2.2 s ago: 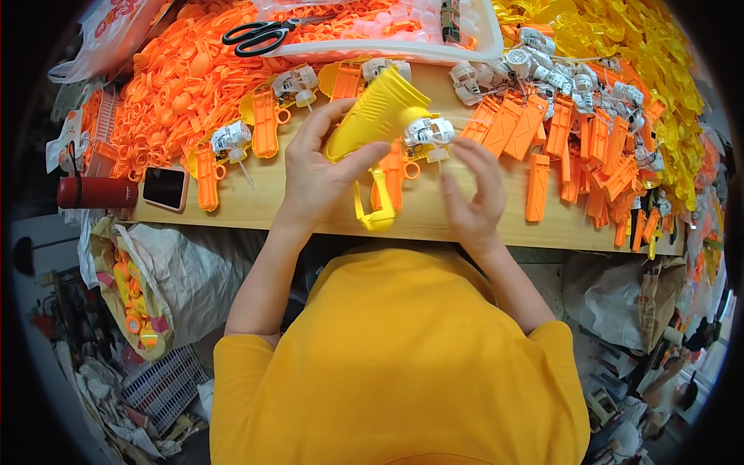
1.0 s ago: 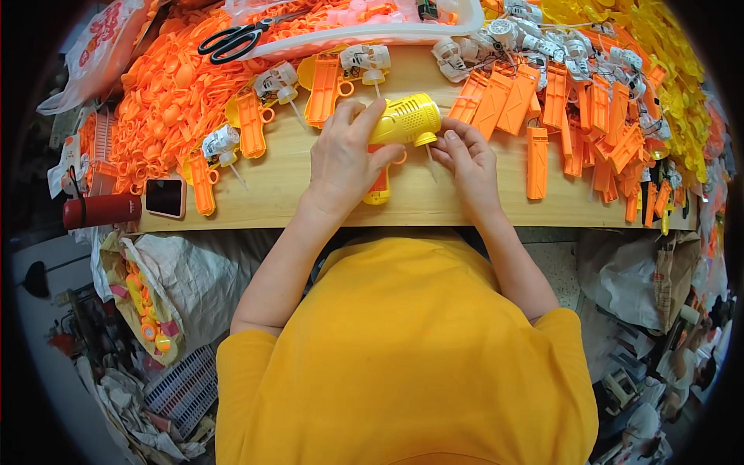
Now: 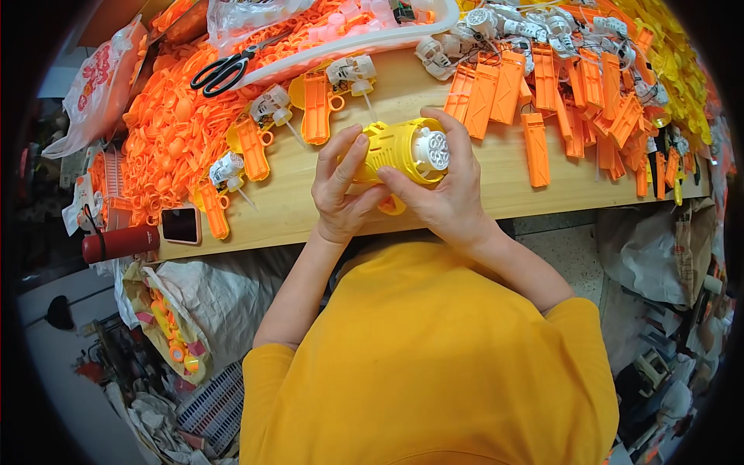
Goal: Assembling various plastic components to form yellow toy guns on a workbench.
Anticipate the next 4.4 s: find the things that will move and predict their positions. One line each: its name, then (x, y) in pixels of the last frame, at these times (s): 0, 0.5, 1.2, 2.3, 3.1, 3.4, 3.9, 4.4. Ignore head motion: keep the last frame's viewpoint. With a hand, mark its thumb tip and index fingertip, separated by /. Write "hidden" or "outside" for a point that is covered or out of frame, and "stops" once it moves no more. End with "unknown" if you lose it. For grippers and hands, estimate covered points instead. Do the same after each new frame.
yellow toy gun shell half: (387, 155) (384, 155) (389, 158) (403, 171) (414, 182) (419, 185) stops
yellow toy gun body with white mechanism: (407, 142) (401, 139) (403, 144) (397, 150) (391, 164) (401, 165) (402, 158) (403, 152)
left hand: (394, 182)/(369, 137) (394, 177)/(366, 133) (397, 180)/(372, 136) (330, 140)/(359, 122) (353, 138)/(372, 141) (411, 194)/(406, 144) (426, 203)/(413, 148) (427, 197)/(409, 142)
right hand: (388, 171)/(426, 113) (416, 156)/(423, 108) (397, 175)/(426, 114) (422, 179)/(446, 124) (430, 195)/(457, 132) (433, 197)/(454, 134) (449, 183)/(486, 118) (429, 165)/(470, 126)

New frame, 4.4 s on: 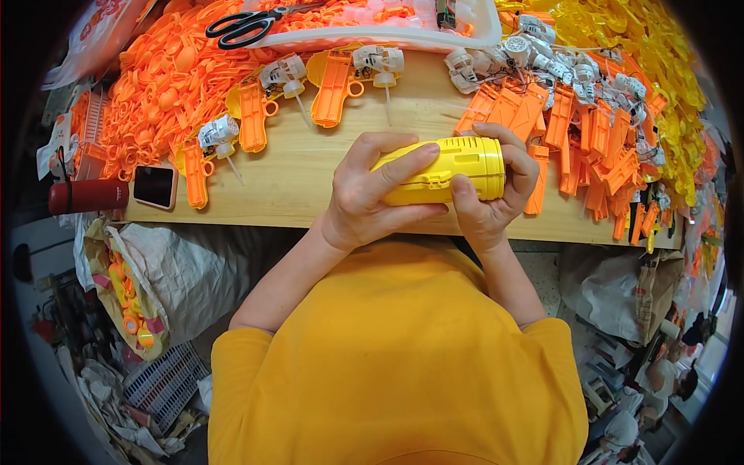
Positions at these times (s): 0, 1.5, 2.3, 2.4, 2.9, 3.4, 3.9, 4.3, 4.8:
yellow toy gun shell half: (439, 192) (438, 182) (418, 181) (412, 185) (429, 196) (437, 206) stops
yellow toy gun body with white mechanism: (448, 163) (447, 161) (422, 163) (417, 168) (431, 172) (440, 177) stops
left hand: (433, 205)/(436, 149) (435, 201)/(433, 146) (336, 132)/(383, 126) (335, 128)/(380, 138) (419, 211)/(425, 150) (426, 214)/(423, 161) (426, 216)/(419, 159) unknown
right hand: (449, 177)/(497, 148) (445, 191)/(470, 135) (427, 193)/(471, 143) (418, 196)/(463, 147) (444, 200)/(476, 138) (454, 197)/(504, 160) (449, 192)/(493, 164) (446, 199)/(495, 165) (446, 197)/(494, 165)

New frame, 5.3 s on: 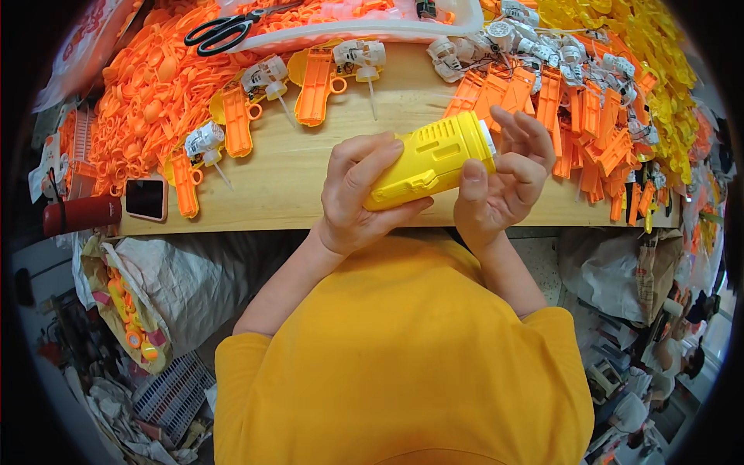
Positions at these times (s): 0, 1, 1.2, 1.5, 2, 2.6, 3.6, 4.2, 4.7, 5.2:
yellow toy gun shell half: (432, 184) (434, 187) (428, 190) (424, 190) (410, 198) (420, 174) (356, 176) (384, 162) (410, 156) (430, 147)
yellow toy gun body with white mechanism: (428, 155) (429, 161) (425, 165) (425, 167) (413, 177) (428, 160) (354, 159) (383, 150) (411, 148) (430, 141)
left hand: (423, 198)/(402, 146) (421, 202)/(398, 149) (416, 205)/(401, 149) (415, 210)/(408, 148) (336, 144)/(374, 149) (397, 155)/(403, 136) (209, 110)/(266, 123) (278, 153)/(313, 176) (194, 20)/(188, 16) (253, 130)/(263, 127)
right hand: (466, 161)/(504, 157) (464, 162)/(492, 161) (447, 194)/(479, 108) (444, 195)/(462, 133) (421, 214)/(452, 157) (414, 186)/(450, 139) (414, 155)/(381, 156) (364, 192)/(388, 126) (396, 180)/(418, 120) (421, 163)/(435, 114)

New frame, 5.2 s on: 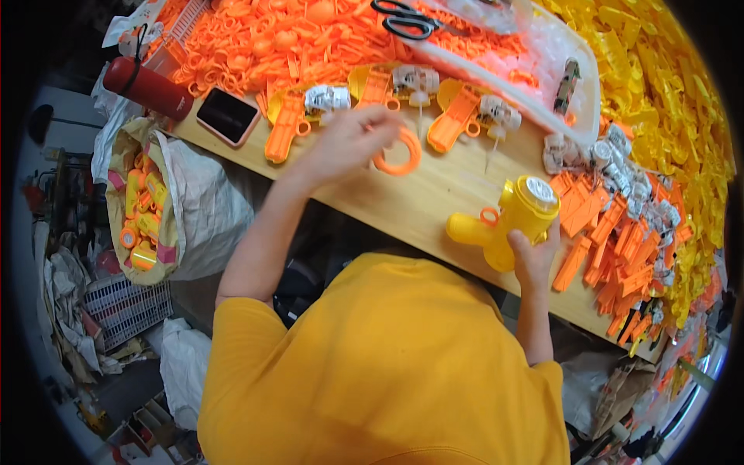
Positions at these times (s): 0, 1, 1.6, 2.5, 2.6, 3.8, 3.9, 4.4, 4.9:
yellow toy gun shell half: (518, 219) hidden hidden hidden hidden (453, 192) (452, 191) (437, 187) (440, 201)
yellow toy gun body with white mechanism: (521, 214) (468, 221) (450, 240) (424, 225) (420, 223) (456, 177) (455, 177) (444, 175) (448, 194)
large orange muzzle ring: (396, 151) (447, 190) (427, 222) (405, 157) (402, 153) hidden hidden hidden hidden
orange dome cap: hidden hidden hidden hidden hidden (324, 15) (327, 15) (424, 132) (434, 167)
left hand: (391, 124)/(395, 125) (441, 218)/(467, 165) (444, 195)/(461, 198) (404, 152)/(436, 155) (400, 140)/(435, 154) (332, 22)/(324, 3) (334, 26)/(327, 3) (411, 144)/(433, 85) (436, 184)/(446, 158)
right hand: (508, 228)/(532, 194) (450, 243)/(459, 180) (432, 261)/(433, 216) (458, 209)/(443, 171) (454, 217)/(441, 174) (431, 207)/(457, 157) (429, 206)/(454, 156) (415, 195)/(438, 152) (409, 195)/(432, 157)

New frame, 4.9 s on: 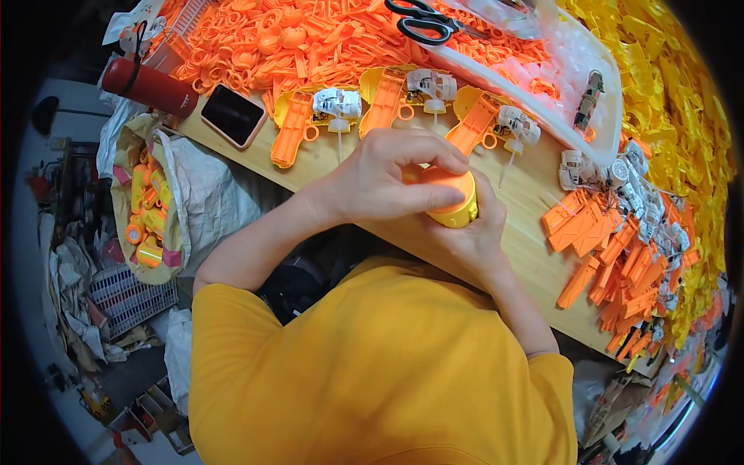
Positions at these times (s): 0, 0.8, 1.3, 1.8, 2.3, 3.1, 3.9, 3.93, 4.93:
yellow toy gun shell half: (452, 219) (430, 235) (424, 226) (434, 222) (457, 209) (444, 228) (467, 221) (467, 222) (459, 208)
yellow toy gun body with white mechanism: (462, 212) (434, 226) (422, 213) (430, 206) (454, 193) (438, 205) (459, 199) (459, 199) (458, 190)
large orange muzzle ring: hidden hidden hidden hidden (442, 255) (439, 272) hidden hidden (439, 256)
orange dome cap: (449, 186) (425, 195) (413, 199) (422, 196) (478, 159) (457, 173) (475, 195) (475, 195) (485, 157)
small orange handle cap: hidden hidden hidden hidden (396, 129) hidden (407, 170) (407, 168) (414, 133)
left hand: (450, 204)/(462, 177) (460, 177)/(441, 184) outside outside (397, 133)/(405, 122) (403, 121)/(405, 156) (332, 18)/(325, 11) (332, 12)/(325, 6) outside/(317, 3)
right hand: (420, 209)/(447, 171) (403, 226)/(423, 189) (400, 215)/(416, 184) (404, 218)/(424, 178) (448, 186)/(459, 163) (435, 210)/(438, 177) (440, 222)/(468, 180) (439, 223)/(468, 180) (494, 200)/(460, 176)

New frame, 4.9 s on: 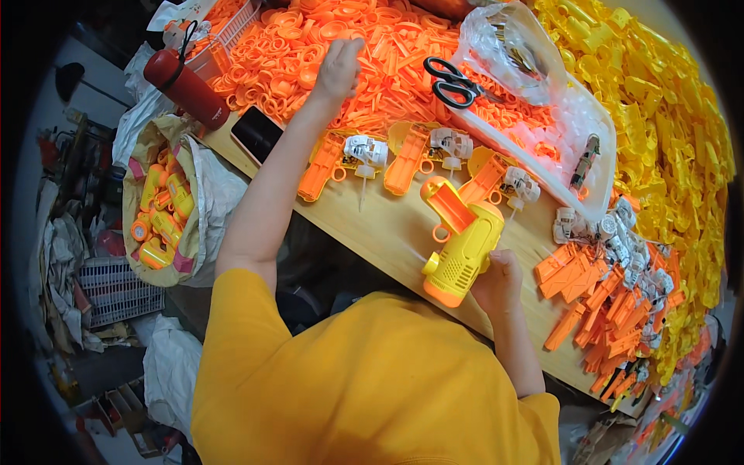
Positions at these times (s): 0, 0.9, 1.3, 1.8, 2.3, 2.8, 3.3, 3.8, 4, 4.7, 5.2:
yellow toy gun shell half: (463, 253) (435, 270) (445, 258) (450, 249) (475, 246) (481, 247) (529, 241) (532, 245) (527, 242) (526, 237) (540, 227)
yellow toy gun body with white mechanism: (463, 238) (429, 265) (437, 253) (441, 242) (466, 233) (474, 232) (529, 226) (534, 232) (529, 229) (528, 226) (544, 215)
large orange muzzle ring: (442, 295) (456, 306) (464, 297) (460, 298) (472, 294) (472, 294) (501, 278) (503, 276) (496, 273) (488, 264) (503, 253)
orange dome cap: (489, 210) hidden hidden (439, 200) (477, 197) (492, 200) (559, 196) (567, 207) (563, 203) (565, 203) (581, 198)
small orange handle cap: (430, 185) (374, 251) (378, 240) (388, 227) (422, 207) (434, 199) (508, 161) (523, 169) (517, 165) (521, 159) (542, 151)
orange top rail piece: hidden (462, 252) (463, 238) (467, 219) (497, 225) (507, 236) hidden hidden hidden hidden hidden
small orange collar ring: hidden hidden hidden hidden hidden hidden (418, 178) (444, 210) (456, 208) (489, 229) (507, 218)
left hand: (359, 43)/(358, 50) (453, 250)/(449, 241) (463, 224)/(466, 226) (453, 185)/(458, 172) (288, 58)/(285, 57) (289, 49)/(282, 46) (423, 172)/(429, 164) (444, 196)/(454, 194) (455, 198)/(460, 189) (499, 273)/(497, 216) (514, 266)/(504, 205)
right hand: (494, 248)/(465, 226) (470, 225)/(418, 238) (477, 219)/(428, 227) (478, 224)/(445, 214) (506, 231)/(467, 221) (515, 238)/(477, 221) (562, 240)/(528, 212) (557, 243)/(532, 216) (550, 241)/(526, 214) (545, 236)/(521, 204) (553, 224)/(535, 201)

